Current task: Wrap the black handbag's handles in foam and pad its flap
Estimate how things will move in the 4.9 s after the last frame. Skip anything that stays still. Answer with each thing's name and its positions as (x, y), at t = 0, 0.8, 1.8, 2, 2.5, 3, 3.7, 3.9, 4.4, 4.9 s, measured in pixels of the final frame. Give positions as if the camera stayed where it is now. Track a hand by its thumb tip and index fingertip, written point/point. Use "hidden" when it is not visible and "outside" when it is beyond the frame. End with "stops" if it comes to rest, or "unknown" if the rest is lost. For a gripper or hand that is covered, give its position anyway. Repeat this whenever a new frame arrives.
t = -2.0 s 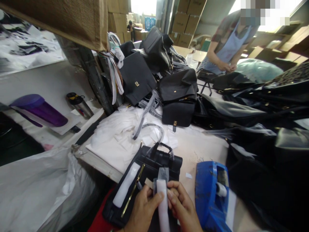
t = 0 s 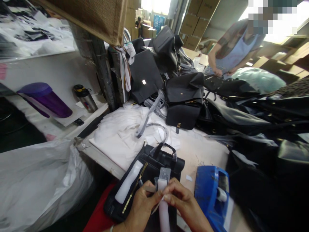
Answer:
white foam-wrapped bag strap: (164, 206) (164, 204) (163, 204) (162, 205) (161, 207) (163, 207) (163, 212) (161, 210) stops
narrow white and tan paper strip: (160, 199) (153, 193) (151, 194) (150, 194) (149, 196) (152, 196) (151, 197) (149, 197) stops
left hand: (164, 192)/(155, 197) (161, 193)/(153, 196) (158, 190)/(152, 193) (159, 190)/(153, 193) (157, 188)/(156, 190) (156, 193)/(154, 198) (161, 187)/(162, 190) (160, 187)/(161, 188) (158, 188)/(155, 193) (158, 192)/(154, 194)
right hand: (166, 196)/(166, 198) (165, 194)/(170, 182) (161, 194)/(164, 185) (160, 194)/(163, 184) (158, 196)/(162, 183) (162, 196)/(161, 183) (161, 200)/(162, 186) (160, 198)/(161, 187) (159, 198)/(162, 190) (161, 198)/(164, 190)

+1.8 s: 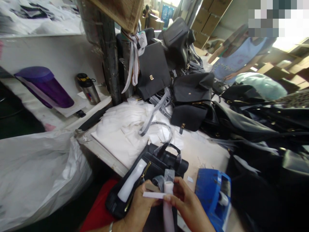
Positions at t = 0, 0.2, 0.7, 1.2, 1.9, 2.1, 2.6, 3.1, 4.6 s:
white foam-wrapped bag strap: (168, 206) (168, 207) (167, 209) (169, 210) (169, 215) (167, 212) (166, 211) (167, 210) (168, 212)
left hand: (163, 192)/(157, 193) (165, 192)/(158, 194) (163, 190)/(161, 191) (162, 195)/(159, 199) (167, 188)/(166, 191) (165, 189)/(165, 189) (163, 190)/(159, 193) (164, 193)/(158, 195) (167, 195)/(160, 199)
right hand: (166, 196)/(169, 186) (165, 196)/(168, 185) (164, 198)/(167, 184) (168, 199)/(167, 184) (168, 203)/(168, 188) (167, 200)/(167, 188) (164, 200)/(168, 192) (166, 200)/(169, 192) (166, 199)/(171, 196)

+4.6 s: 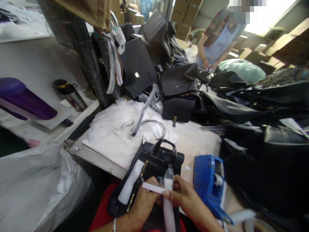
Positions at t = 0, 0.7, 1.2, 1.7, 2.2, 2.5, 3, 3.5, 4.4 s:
narrow white and tan paper strip: (154, 188) (153, 186) (154, 188) (155, 188) (159, 190) (160, 192) (163, 190) (164, 190) (166, 190)
left hand: (166, 187)/(159, 192) (159, 187)/(162, 194) (158, 187)/(164, 191) (155, 187)/(159, 189) (158, 192)/(160, 197) (159, 191)/(160, 197) (165, 189)/(157, 191) (163, 188)/(158, 184) (166, 191)/(160, 194)
right hand: (165, 191)/(170, 188) (165, 188)/(170, 185) (164, 189)/(167, 182) (165, 188)/(168, 182) (166, 188)/(167, 181) (166, 189)/(168, 183) (168, 189)/(168, 183) (166, 188)/(167, 183) (165, 181)/(166, 184)

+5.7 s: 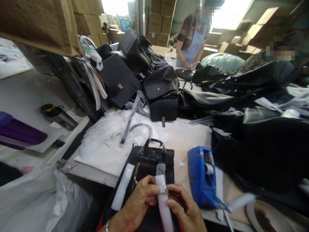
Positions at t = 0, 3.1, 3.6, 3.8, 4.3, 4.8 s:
white foam-wrapped bag strap: (163, 202) (163, 179) (162, 197) (165, 199) (164, 205) (164, 203)
right hand: (170, 200)/(167, 190) (195, 189)/(196, 186) (172, 195)/(170, 196) (185, 219)/(182, 223) (247, 211)/(237, 203) (177, 196)/(173, 191)

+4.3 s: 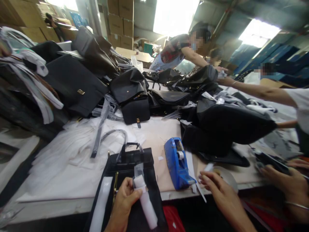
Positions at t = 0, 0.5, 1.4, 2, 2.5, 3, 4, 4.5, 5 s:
piece of clear tape: hidden hidden hidden hidden (192, 182) (176, 184) (136, 191) stops
left hand: (143, 187)/(132, 187) (142, 187)/(131, 188) (141, 186)/(132, 189) (140, 186)/(131, 188) (141, 186)/(132, 188) (139, 187)/(131, 188) (138, 189)/(129, 188) stops
right hand: (206, 177)/(201, 174) (156, 188)/(152, 185) (168, 180)/(164, 179) (190, 172)/(192, 180) (192, 184)/(195, 192) unknown

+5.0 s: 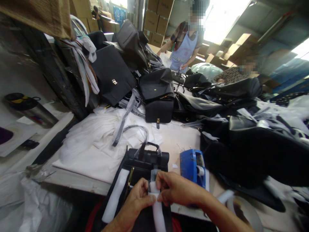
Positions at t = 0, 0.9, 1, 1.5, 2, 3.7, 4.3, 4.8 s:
white foam-wrapped bag strap: (157, 207) (156, 209) (157, 209) (155, 210) (156, 207) (160, 200) (165, 195) (165, 194)
narrow white and tan paper strip: (155, 197) (155, 196) (155, 196) (154, 198) (155, 195) (156, 189) (163, 189) (163, 189)
left hand: (155, 195)/(145, 190) (156, 193)/(148, 191) (156, 193)/(150, 192) (158, 193)/(157, 193) (159, 194)/(158, 193) (106, 192)/(105, 178) (133, 197)/(136, 176) (151, 196)/(155, 177)
right hand: (162, 200)/(160, 190) (168, 196)/(163, 192) (168, 195)/(164, 194) (162, 195)/(165, 192) (168, 193)/(166, 198) (174, 197)/(170, 186) (167, 198)/(168, 183) (161, 196)/(167, 178)

